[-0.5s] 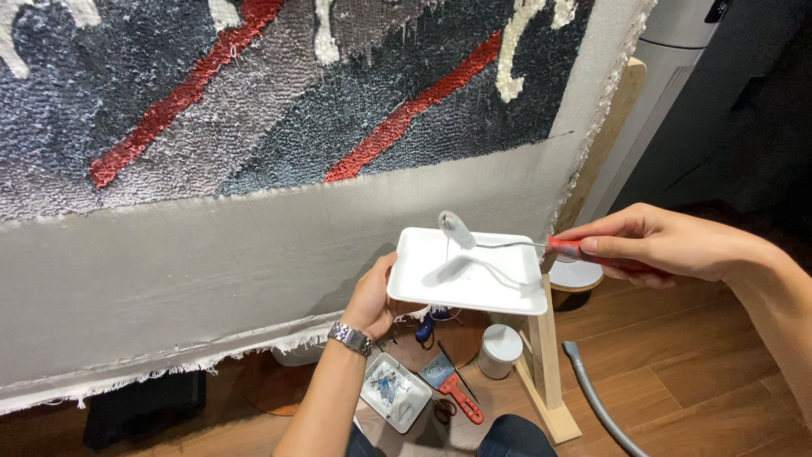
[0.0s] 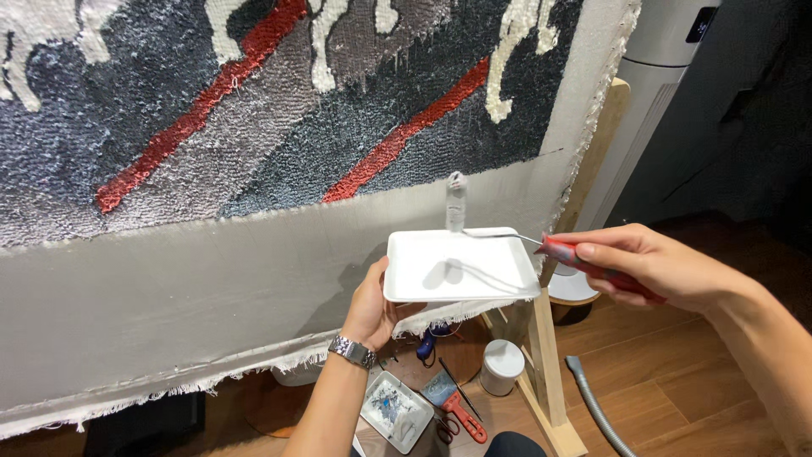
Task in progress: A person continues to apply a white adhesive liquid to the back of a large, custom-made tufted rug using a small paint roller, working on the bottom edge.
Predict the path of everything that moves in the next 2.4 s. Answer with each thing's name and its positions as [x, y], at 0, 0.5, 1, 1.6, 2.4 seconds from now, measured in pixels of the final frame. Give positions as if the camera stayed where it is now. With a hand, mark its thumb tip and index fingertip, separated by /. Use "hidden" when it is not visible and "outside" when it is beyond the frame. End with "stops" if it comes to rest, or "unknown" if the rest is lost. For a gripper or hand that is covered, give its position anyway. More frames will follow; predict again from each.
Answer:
small paint roller with red handle: [530, 240] [538, 155] [545, 151] [539, 181] [551, 120]
white rectangular adhesive tray: [461, 265] [474, 236] [482, 243] [485, 250] [490, 246]
left hand: [391, 259]/[408, 260] [400, 228]/[419, 237] [413, 235]/[430, 242] [418, 241]/[433, 248] [425, 235]/[440, 243]
right hand: [582, 251]/[544, 239] [567, 210]/[559, 175] [563, 211]/[558, 174] [557, 236]/[552, 203] [558, 182]/[554, 144]

